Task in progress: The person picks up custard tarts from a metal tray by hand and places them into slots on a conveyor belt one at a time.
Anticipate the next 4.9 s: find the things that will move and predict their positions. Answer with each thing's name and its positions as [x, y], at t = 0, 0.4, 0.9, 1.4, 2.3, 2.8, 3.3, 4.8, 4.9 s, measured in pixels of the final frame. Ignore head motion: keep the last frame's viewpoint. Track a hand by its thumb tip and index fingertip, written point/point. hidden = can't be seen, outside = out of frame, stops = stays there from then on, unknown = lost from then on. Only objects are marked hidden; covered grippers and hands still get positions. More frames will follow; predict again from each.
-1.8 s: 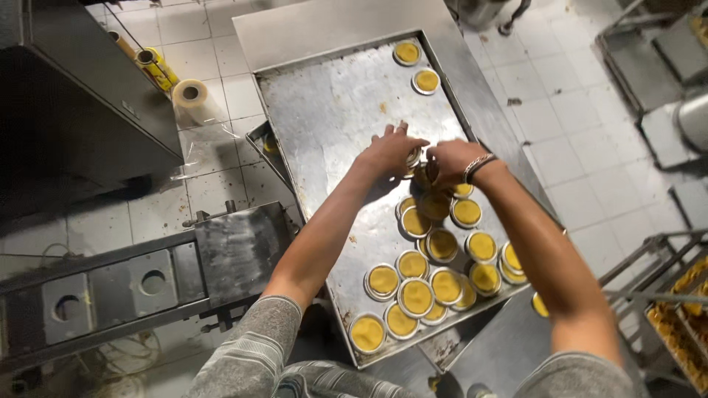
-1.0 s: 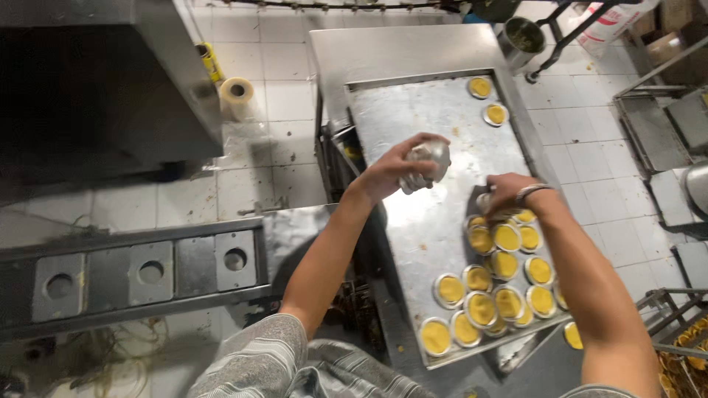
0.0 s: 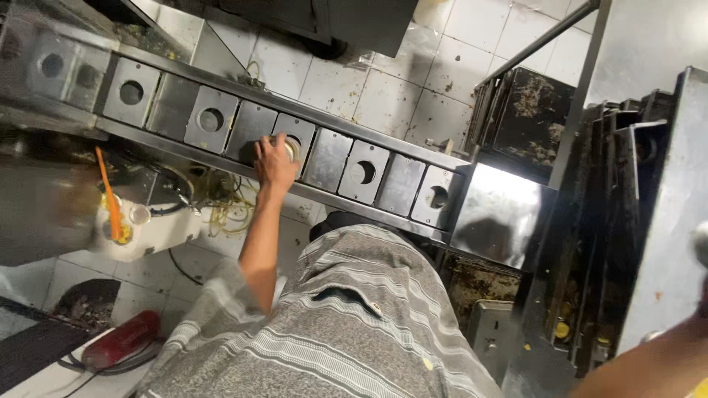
stack of custard tarts in foil cups: [288, 149] [255, 134] [304, 150] [342, 155] [358, 166] [304, 153] [264, 157] [251, 133] [271, 144]
stack of custard tarts in foil cups: [700, 240] [514, 267] [478, 266] [473, 262] [466, 256] [467, 264] [465, 259] stops
left hand: [302, 162]/[287, 140] [281, 145]/[251, 114] [315, 163]/[301, 139] [347, 172]/[346, 142] [371, 176]/[363, 151] [316, 151]/[305, 139] [275, 163]/[262, 145] [276, 135]/[251, 125] [289, 141]/[266, 129]
right hand: [685, 250]/[678, 218] [525, 279]/[525, 243] [486, 279]/[491, 244] [481, 275]/[484, 243] [479, 262]/[478, 233] [481, 268]/[477, 239] [481, 262]/[475, 235] stops

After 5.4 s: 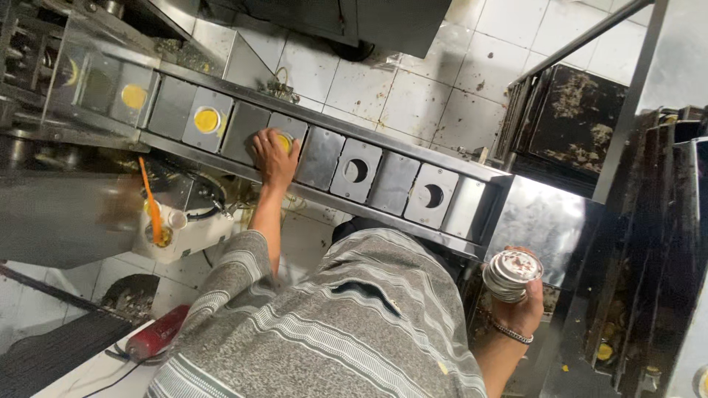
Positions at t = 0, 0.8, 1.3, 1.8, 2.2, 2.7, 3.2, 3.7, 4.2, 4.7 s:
stack of custard tarts in foil cups: [280, 144] [307, 151] [278, 141] hidden hidden hidden hidden hidden hidden hidden
stack of custard tarts in foil cups: [512, 274] [509, 269] [499, 259] [395, 186] [370, 167] [386, 163] [383, 177] [427, 194] [455, 196] [440, 201]
custard tart in foil cup: hidden hidden hidden hidden hidden [312, 162] [282, 135] stops
custard tart in foil cup: hidden hidden hidden hidden hidden hidden hidden hidden [398, 179] [369, 168]
left hand: [296, 139]/[277, 133] [331, 157]/[307, 139] [322, 140]/[304, 125] [351, 159]/[344, 134] [322, 141]/[308, 117] [341, 180]/[336, 157] [367, 189]/[375, 174] [389, 193]/[398, 187] [379, 188]/[390, 180] [387, 186]/[399, 183]
right hand: [530, 282]/[519, 251] [529, 280]/[517, 247] [512, 265]/[506, 238] [396, 194]/[399, 174] [364, 171]/[366, 162] [376, 182]/[388, 152] [381, 189]/[387, 164] [422, 202]/[426, 180] [435, 205]/[459, 183] [433, 213]/[445, 190]

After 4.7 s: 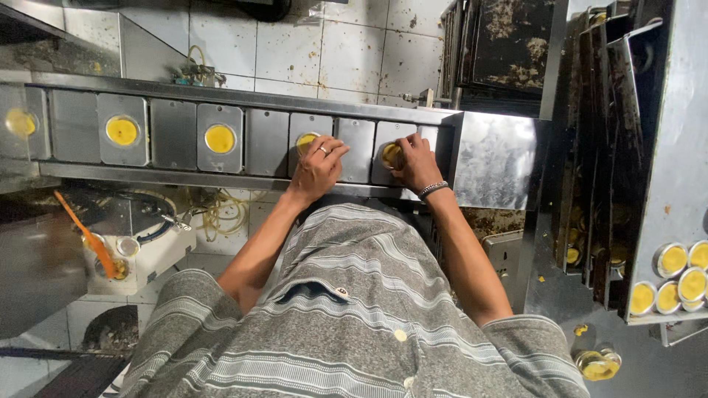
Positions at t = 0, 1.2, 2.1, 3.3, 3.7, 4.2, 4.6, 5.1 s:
stack of custard tarts in foil cups: [394, 156] [421, 181] [411, 171] [394, 180] [395, 174] [372, 169] [377, 176] [381, 167]
custard tart in foil cup: [308, 144] [52, 139] [52, 139] [52, 139] [52, 139] [52, 139] hidden hidden
custard tart in foil cup: hidden [419, 164] [349, 146] [247, 144] stops
custard tart in foil cup: hidden hidden hidden [351, 152] [316, 150] [267, 154] stops
custard tart in foil cup: hidden hidden hidden hidden hidden hidden [337, 154] [300, 148]
left hand: [336, 156]/[347, 149] [389, 166]/[396, 145] [369, 168]/[367, 150] [324, 154]/[329, 141] [314, 161]/[295, 134] [375, 176]/[370, 152] [321, 150]/[325, 139] [314, 158]/[290, 133]
right hand: [390, 170]/[397, 143] [406, 165]/[416, 162] [419, 149]/[406, 152] [395, 160]/[391, 161] [397, 150]/[390, 153] [368, 148]/[367, 146] [366, 156]/[364, 154] [378, 144]/[371, 147]

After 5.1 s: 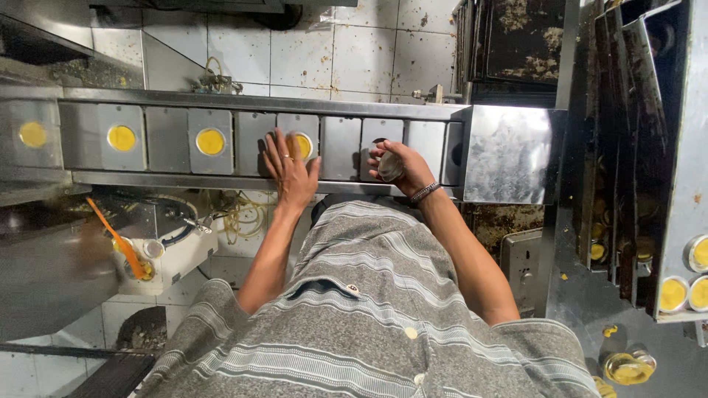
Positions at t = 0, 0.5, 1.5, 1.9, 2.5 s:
stack of custard tarts in foil cups: [388, 165] [372, 169] [378, 165] [363, 162] [357, 146]
custard tart in foil cup: [299, 146] [167, 139] stops
custard tart in foil cup: hidden hidden [272, 143] [202, 143] [202, 143]
left hand: [322, 159]/[298, 135] [374, 182]/[368, 157] [289, 156]/[263, 135] [361, 177]/[353, 151] [302, 160]/[276, 135]
right hand: [384, 142]/[378, 146] [362, 146]/[358, 151] [371, 139]/[362, 146] [355, 137]/[350, 145] [346, 163]/[347, 127]

